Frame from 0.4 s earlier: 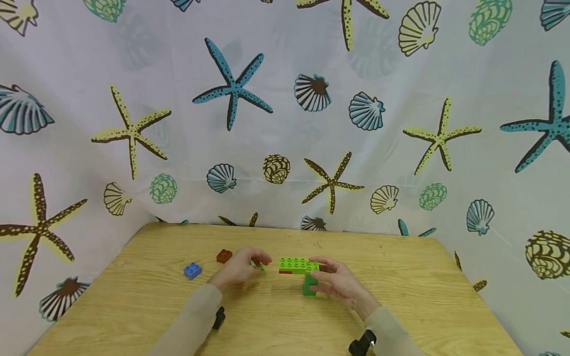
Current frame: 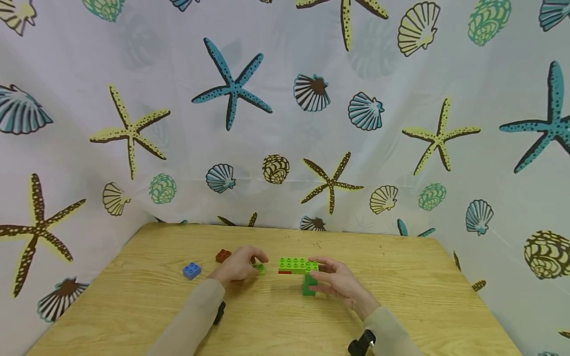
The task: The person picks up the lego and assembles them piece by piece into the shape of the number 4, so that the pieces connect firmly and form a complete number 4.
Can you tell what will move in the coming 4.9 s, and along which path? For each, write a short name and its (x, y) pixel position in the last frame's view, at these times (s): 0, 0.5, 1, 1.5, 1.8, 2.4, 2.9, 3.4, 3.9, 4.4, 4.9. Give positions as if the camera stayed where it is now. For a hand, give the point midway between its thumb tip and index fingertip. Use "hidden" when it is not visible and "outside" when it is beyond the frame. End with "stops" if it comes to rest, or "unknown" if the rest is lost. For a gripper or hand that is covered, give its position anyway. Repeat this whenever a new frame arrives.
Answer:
small lime green lego brick: (260, 268) (260, 268) (259, 270) (264, 260) (268, 258) (275, 252) (291, 254) (301, 257) (309, 261) (312, 263) (313, 263)
left hand: (252, 257) (251, 260) (250, 259) (257, 249) (261, 248) (268, 243) (282, 246) (290, 249) (295, 252) (296, 255) (296, 258)

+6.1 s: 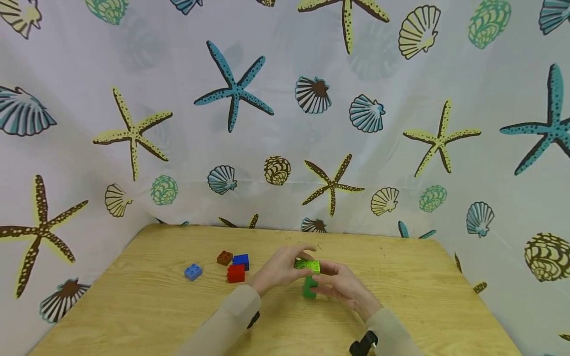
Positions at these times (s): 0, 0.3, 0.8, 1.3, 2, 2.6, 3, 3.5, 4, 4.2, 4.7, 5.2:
dark blue lego brick: (241, 261) (241, 261) (241, 261) (241, 261) (241, 261) (241, 261) (243, 261) (245, 260) (250, 256) (250, 252) (261, 249) (275, 245)
left hand: (298, 253) (297, 254) (289, 250) (275, 247) (253, 239) (243, 245) (240, 249) (238, 251) (243, 242) (244, 240) (253, 236) (264, 237)

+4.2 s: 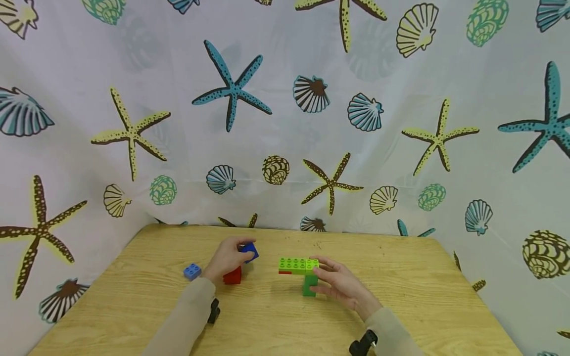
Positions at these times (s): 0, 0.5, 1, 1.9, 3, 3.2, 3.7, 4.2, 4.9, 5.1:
dark blue lego brick: (248, 251) (259, 248) (272, 244) (285, 241) (309, 249) (311, 252) stops
left hand: (244, 239) (252, 235) (263, 236) (275, 229) (295, 240) (298, 242) stops

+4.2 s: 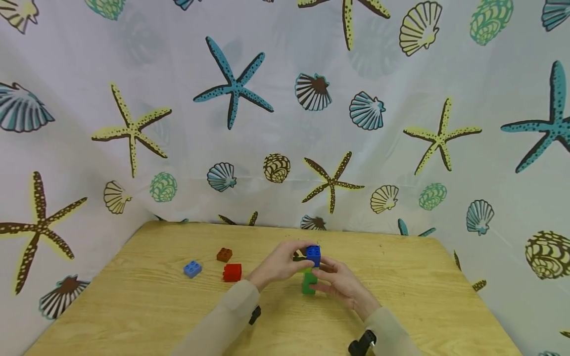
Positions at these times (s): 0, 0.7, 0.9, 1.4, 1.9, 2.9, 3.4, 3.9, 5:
red lego brick: (232, 273) (232, 273) (232, 273) (232, 273) (232, 273) (232, 273) (233, 272) (243, 260) (270, 250)
left hand: (299, 246) (299, 245) (295, 244) (279, 240) (256, 236) (228, 256) (226, 263) (237, 250) (263, 243)
right hand: (296, 253) (296, 251) (296, 250) (296, 251) (297, 250) (300, 245) stops

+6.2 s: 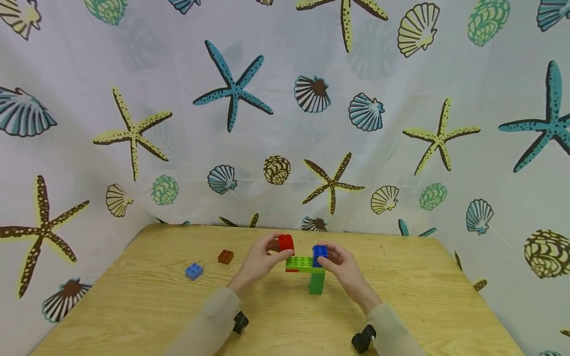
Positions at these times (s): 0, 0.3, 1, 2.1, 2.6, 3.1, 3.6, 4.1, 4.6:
red lego brick: (285, 244) (291, 247) (293, 253) stops
left hand: (276, 236) (281, 239) (282, 242) (281, 238) (282, 238) (282, 238) (281, 239) (277, 236) (264, 234)

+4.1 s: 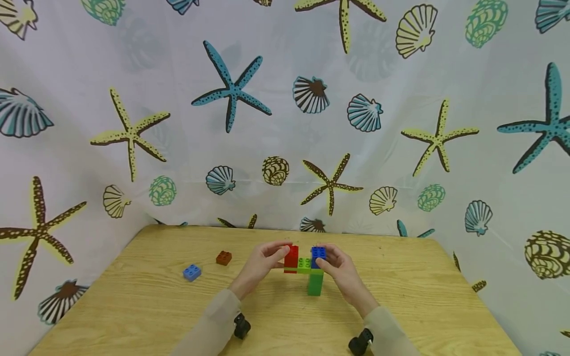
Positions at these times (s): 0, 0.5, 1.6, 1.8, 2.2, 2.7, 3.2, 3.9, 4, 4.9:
brown lego brick: (224, 258) (224, 258) (224, 258) (224, 258) (224, 258) hidden hidden hidden hidden (240, 230)
left hand: (276, 237) (263, 235) (230, 241) (225, 243) (222, 247) (223, 252) (226, 252) (223, 241) (224, 238) (239, 223)

